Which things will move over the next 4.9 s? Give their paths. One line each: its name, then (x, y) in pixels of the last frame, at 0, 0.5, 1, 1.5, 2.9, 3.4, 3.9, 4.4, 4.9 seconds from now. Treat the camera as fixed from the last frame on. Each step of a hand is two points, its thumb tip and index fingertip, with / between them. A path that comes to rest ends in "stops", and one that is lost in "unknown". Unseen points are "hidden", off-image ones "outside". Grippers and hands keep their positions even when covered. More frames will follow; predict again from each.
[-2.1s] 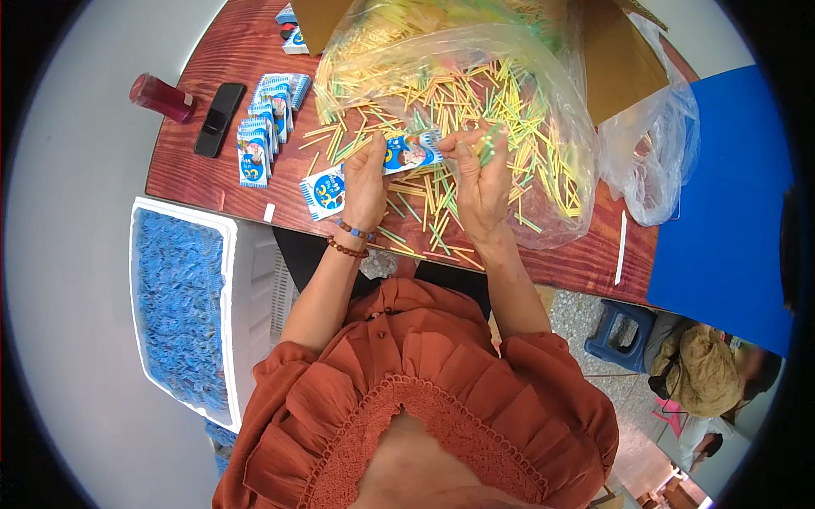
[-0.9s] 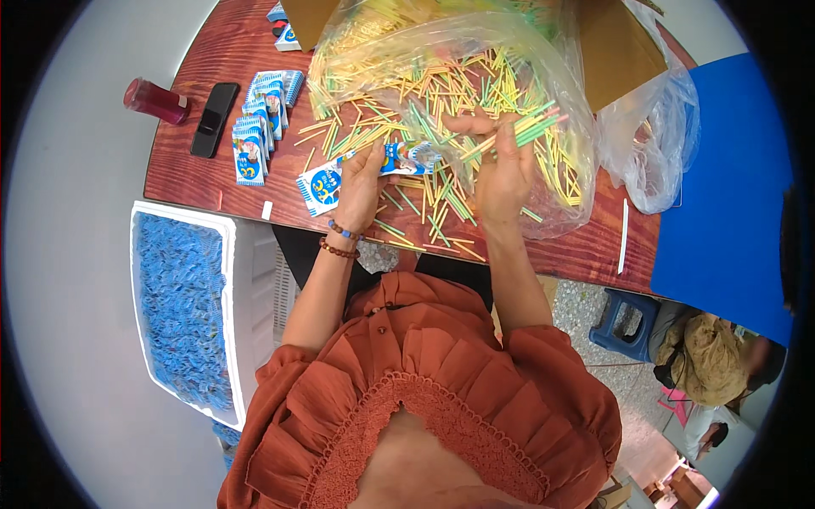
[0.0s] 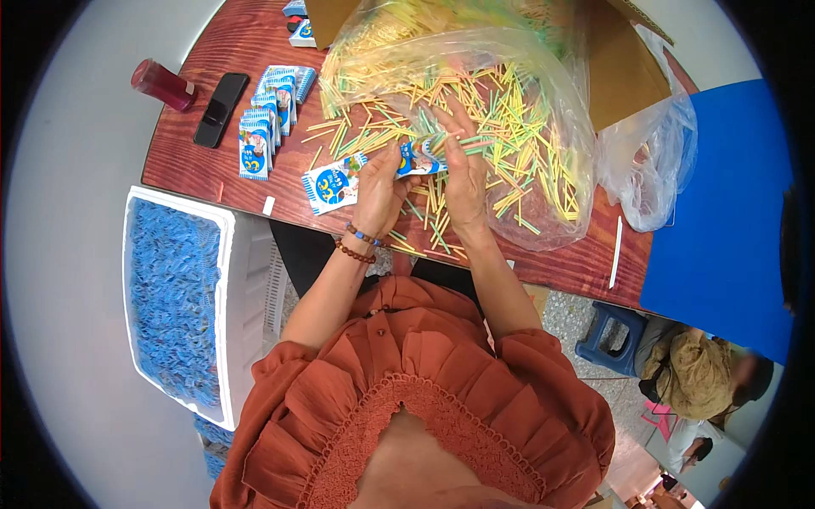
blue and white candy packet: (416, 158) (422, 143) (415, 128) (392, 115) (254, 161) stops
blue and white candy packet: (337, 183) (337, 183) (337, 183) (337, 183) (337, 177) (335, 156) (358, 156) (392, 157) (386, 157)
left hand: (394, 145)/(414, 146) (398, 133)/(421, 135) (392, 126)/(412, 121) (364, 121)/(381, 106) (329, 169)/(313, 163) (314, 159)/(310, 156) (343, 149)/(344, 145) (371, 143)/(378, 140) (362, 140)/(373, 147)
right hand: (457, 136)/(441, 110) (458, 116)/(437, 92) (446, 109)/(445, 73) (416, 125)/(416, 111) (364, 149)/(371, 144) (356, 143)/(354, 137) (376, 143)/(377, 143) (409, 150)/(407, 151) (415, 147)/(409, 160)

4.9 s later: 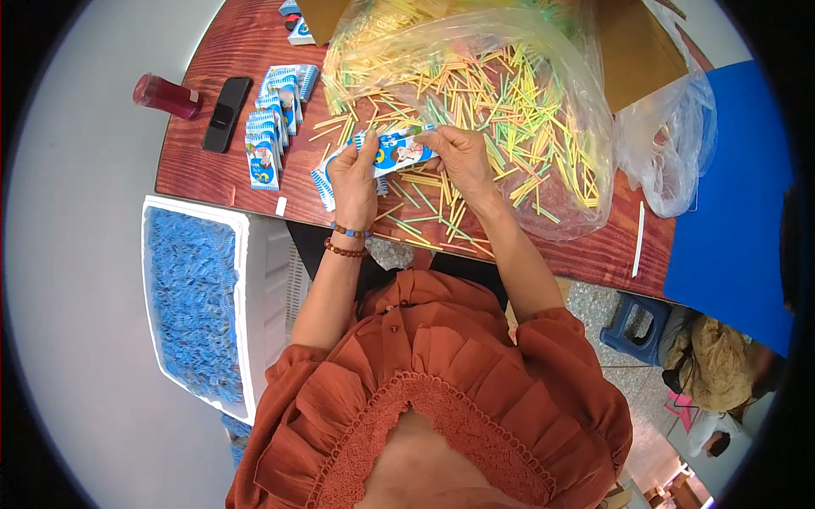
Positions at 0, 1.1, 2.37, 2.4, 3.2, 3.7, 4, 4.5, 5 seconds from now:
blue and white candy packet: (393, 151) (397, 151) (397, 147) (397, 147) (400, 145) (406, 144) (408, 145) (422, 139) (413, 138)
bunch of yellow and green candy straws: hidden hidden hidden hidden hidden (527, 93) (529, 91) (528, 91) (491, 111)
left hand: (369, 135)/(381, 141) (375, 144)/(388, 159) (371, 140)/(388, 148) (371, 141)/(388, 148) (377, 140)/(391, 146) (382, 140)/(396, 145) (383, 142)/(395, 149) (395, 135)/(413, 140) (384, 130)/(399, 137)
right hand: (424, 138)/(418, 152) (495, 122)/(492, 125) (517, 97)/(518, 96) (518, 96)/(517, 94) (487, 105)/(501, 105) (517, 94)/(513, 90) (518, 90)/(514, 88) (526, 82)/(518, 72) (475, 108)/(460, 90)

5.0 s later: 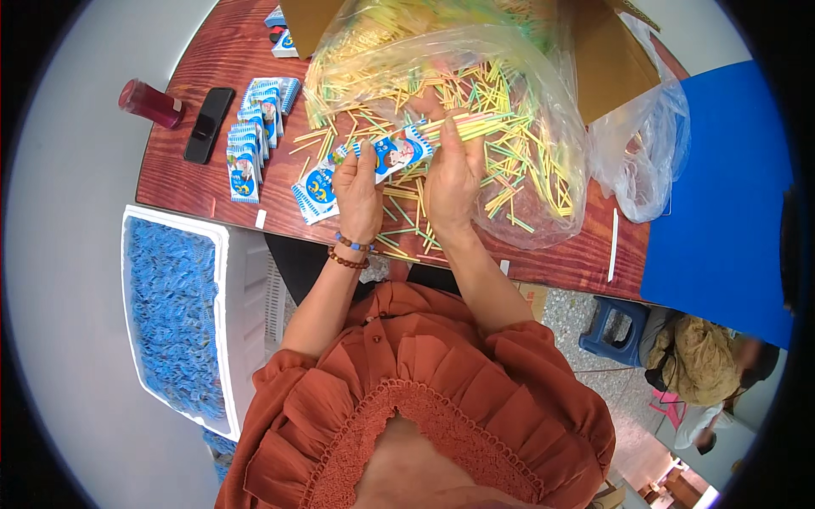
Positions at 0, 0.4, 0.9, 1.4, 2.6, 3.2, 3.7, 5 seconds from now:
blue and white candy packet: (391, 153) (391, 147) (376, 112) (321, 124) (242, 189) stops
blue and white candy packet: (322, 192) (322, 192) (322, 192) (322, 192) (333, 192) (346, 161) (361, 156) (356, 160)
left hand: (363, 144)/(377, 152) (364, 139)/(376, 147) (351, 124)/(370, 109) (294, 136)/(310, 117) (291, 194)/(274, 181) (336, 155)/(339, 152) (337, 149)/(351, 150) (330, 154)/(344, 156)
right hand: (451, 123)/(437, 105) (433, 117)/(417, 98) (488, 83)/(460, 52) (342, 129)/(337, 119) (350, 165)/(364, 157) (364, 155)/(359, 147) (400, 161)/(395, 141) (454, 168)/(466, 156)

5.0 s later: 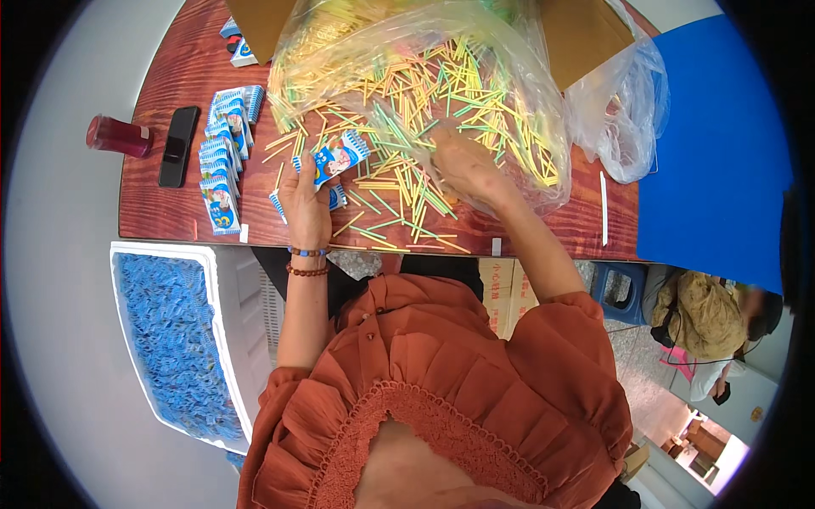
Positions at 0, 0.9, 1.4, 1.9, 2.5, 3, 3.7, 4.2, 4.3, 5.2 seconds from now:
blue and white candy packet: (331, 159) (348, 160) (350, 157) (386, 143) (377, 139) (360, 127) (349, 102) (340, 119) (335, 120) (236, 180)
bunch of yellow and green candy straws: hidden hidden (485, 117) (475, 89) (437, 105) hidden hidden hidden hidden hidden
single yellow candy straw: hidden hidden hidden hidden hidden (354, 160) (352, 130) (372, 72) (359, 83) hidden
left hand: (303, 156)/(318, 156) (319, 154)/(336, 156) (322, 153)/(339, 154) (358, 135)/(374, 143) (346, 133)/(370, 134) (333, 126)/(357, 115) (322, 111)/(345, 102) (306, 123)/(327, 106) (301, 126)/(321, 105) (225, 204)/(225, 189)
right hand: (433, 152)/(443, 138) (478, 138)/(473, 121) (478, 119)/(482, 119) (474, 84)/(466, 77) (419, 105)/(407, 93) (383, 88)/(364, 73) (362, 143)/(369, 137) (371, 80)/(367, 75) (357, 88)/(357, 80) (250, 158)/(256, 159)

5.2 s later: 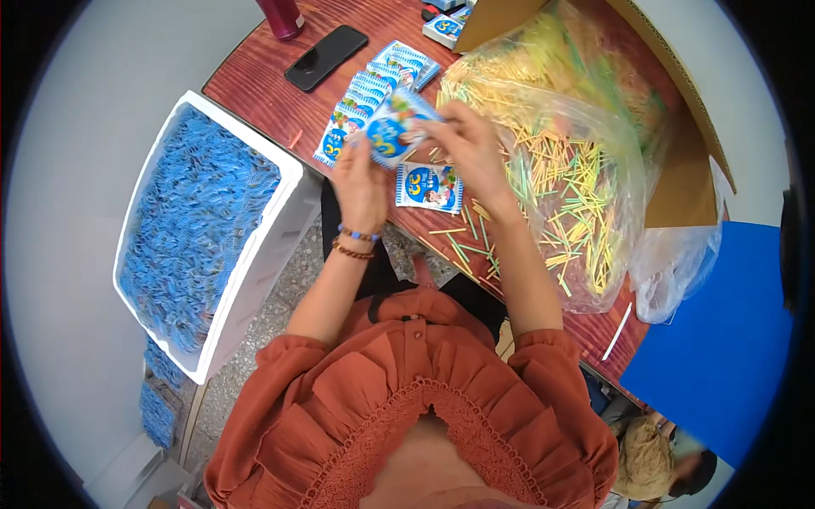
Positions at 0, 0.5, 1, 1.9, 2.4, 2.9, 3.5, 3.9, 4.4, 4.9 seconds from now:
blue and white candy packet: (397, 127) (346, 137) stops
blue and white candy packet: (429, 187) (429, 187) (441, 180) (458, 161) (472, 173) (481, 178) (489, 180) (486, 179) (477, 175) (489, 179)
bunch of yellow and green candy straws: hidden hidden hidden hidden hidden hidden hidden hidden (585, 154) (605, 178)
left hand: (363, 138)/(370, 125) (360, 159)/(333, 137) (409, 169)/(403, 150) (441, 158)/(435, 138) (456, 157)/(460, 157) (461, 155)/(467, 166) (465, 158)/(471, 174) (463, 162)/(470, 175) (456, 158)/(463, 169) (468, 161)/(475, 173)
right hand: (426, 121)/(428, 126) (433, 149)/(444, 136) (458, 164)/(462, 162) (478, 158)/(474, 151) (492, 176)/(495, 187) (509, 175)/(500, 178) (514, 208)/(511, 194) (583, 165)/(596, 178) (573, 165)/(581, 171) (600, 173)/(594, 169)

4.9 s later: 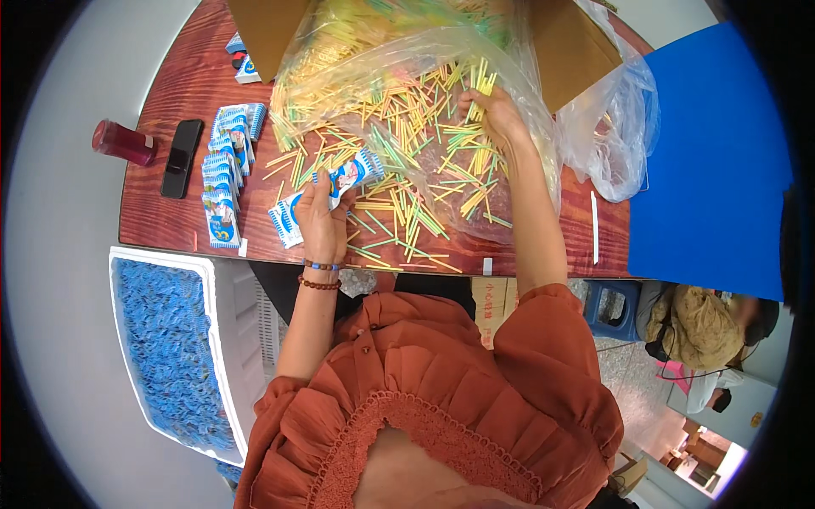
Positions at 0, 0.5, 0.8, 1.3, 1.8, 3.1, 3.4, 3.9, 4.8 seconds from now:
blue and white candy packet: (348, 176) (366, 163) (369, 165) (362, 167) (351, 163) (283, 171) (216, 226) (211, 225) (226, 227)
blue and white candy packet: (301, 216) (301, 216) (301, 216) (301, 216) (301, 216) (301, 216) (301, 216) (304, 205) (382, 180)
bunch of yellow and green candy straws: (480, 92) (463, 92) (469, 109) (426, 136) (405, 136) hidden hidden hidden hidden
left hand: (320, 174)/(333, 180) (338, 163)/(351, 171) (340, 162)/(353, 170) (332, 160)/(352, 162) (328, 158)/(342, 159) (277, 181)/(288, 162) (210, 247)/(197, 242) (241, 225)/(221, 215) (348, 168)/(352, 163)
right hand: (471, 91)/(465, 90) (448, 97)/(446, 95) (458, 101)/(450, 102) (416, 128)/(399, 129) (385, 134)/(361, 125) (309, 163)/(299, 157) (224, 217)/(236, 218) (332, 191)/(343, 177) (386, 168)/(386, 173)

